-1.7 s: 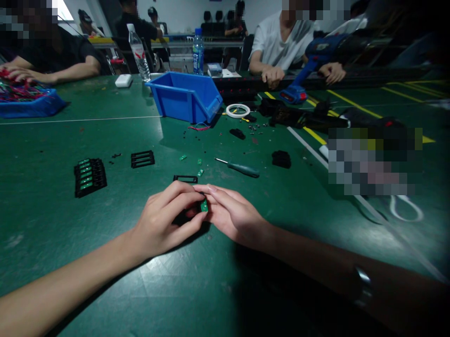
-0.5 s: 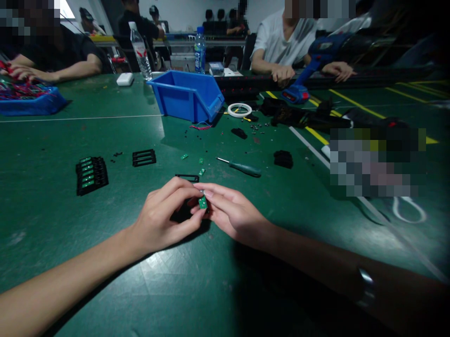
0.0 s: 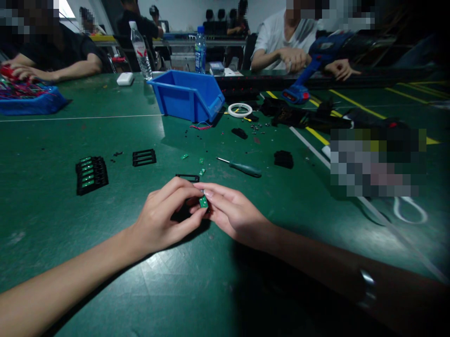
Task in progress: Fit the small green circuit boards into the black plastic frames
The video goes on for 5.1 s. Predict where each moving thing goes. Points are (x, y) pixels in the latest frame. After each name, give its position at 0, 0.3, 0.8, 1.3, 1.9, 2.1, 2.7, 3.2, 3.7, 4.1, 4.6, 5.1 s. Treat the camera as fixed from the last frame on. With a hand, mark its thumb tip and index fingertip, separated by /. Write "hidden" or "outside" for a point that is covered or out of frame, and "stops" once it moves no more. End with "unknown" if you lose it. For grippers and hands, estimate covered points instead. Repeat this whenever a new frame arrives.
right hand: (203, 193)/(194, 185) (205, 191)/(195, 186) (200, 204)/(193, 187) (199, 204)/(193, 188) (198, 208)/(189, 194) (197, 209)/(189, 200) (199, 205)/(191, 199) (199, 205)/(192, 200) (199, 205)/(195, 202) (198, 207)/(195, 203) (200, 204)/(198, 198) (200, 206)/(196, 202)

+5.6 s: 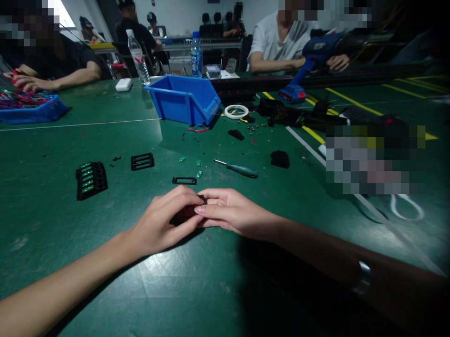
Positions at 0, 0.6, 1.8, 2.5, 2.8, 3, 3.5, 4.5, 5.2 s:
black plastic frame with green circuit board: (202, 201) (203, 201) (198, 214) stops
left hand: (198, 220)/(204, 207) (200, 220)/(205, 206) (216, 238)/(216, 209) (213, 231)/(216, 207) (214, 233)/(218, 209) (214, 233)/(220, 207) (214, 234)/(223, 201) (213, 233)/(222, 198) (213, 233)/(219, 198)
right hand: (194, 212)/(189, 204) (195, 212)/(193, 210) (191, 228)/(186, 225) (194, 229)/(182, 223) (194, 230)/(182, 222) (195, 229)/(181, 222) stops

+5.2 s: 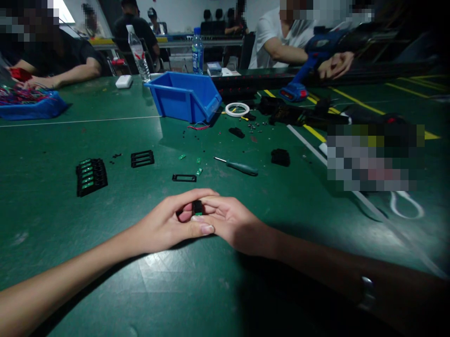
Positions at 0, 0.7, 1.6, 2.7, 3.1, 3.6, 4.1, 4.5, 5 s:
black plastic frame with green circuit board: (198, 209) (197, 206) (202, 204) (202, 207) (203, 204) (204, 205) (204, 206) (207, 207) (204, 201)
left hand: (212, 229)/(218, 195) (213, 230)/(219, 198) (203, 214)/(204, 198) (203, 214)/(204, 203) (205, 215)/(205, 199) (204, 215)/(211, 194) (206, 215)/(213, 194) (206, 217)/(216, 196) (208, 211)/(210, 192)
right hand: (193, 222)/(179, 217) (189, 219)/(180, 215) (203, 191)/(193, 199) (201, 194)/(195, 203) (202, 195)/(200, 201) (207, 203)/(205, 196) (208, 201)/(201, 195) (209, 205)/(203, 197) (205, 198)/(201, 197)

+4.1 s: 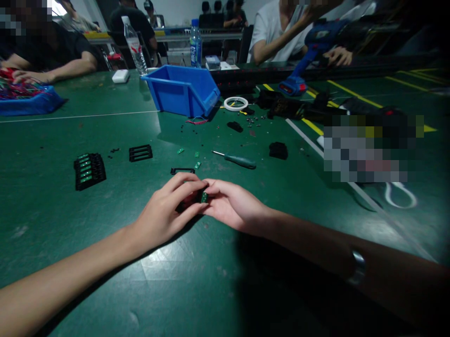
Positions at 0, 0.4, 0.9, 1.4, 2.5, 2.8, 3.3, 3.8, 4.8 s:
left hand: (204, 206)/(211, 185) (204, 207)/(214, 187) (206, 202)/(208, 183) (206, 203)/(208, 183) (198, 200)/(204, 188) stops
right hand: (206, 192)/(200, 186) (207, 195)/(202, 187) (203, 189)/(199, 187) (204, 191)/(197, 184) (202, 182)/(193, 186) stops

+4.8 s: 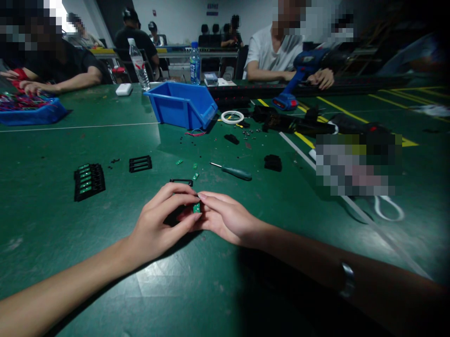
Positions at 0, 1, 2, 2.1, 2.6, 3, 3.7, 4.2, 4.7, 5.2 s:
right hand: (198, 196)/(193, 200) (197, 197)/(192, 201) (194, 208)/(188, 205) (194, 208)/(187, 205) (193, 208)/(187, 205) (193, 211)/(187, 209) (193, 212)/(185, 209) (193, 211)/(184, 208) (193, 212)/(188, 210) (190, 214)/(187, 211)

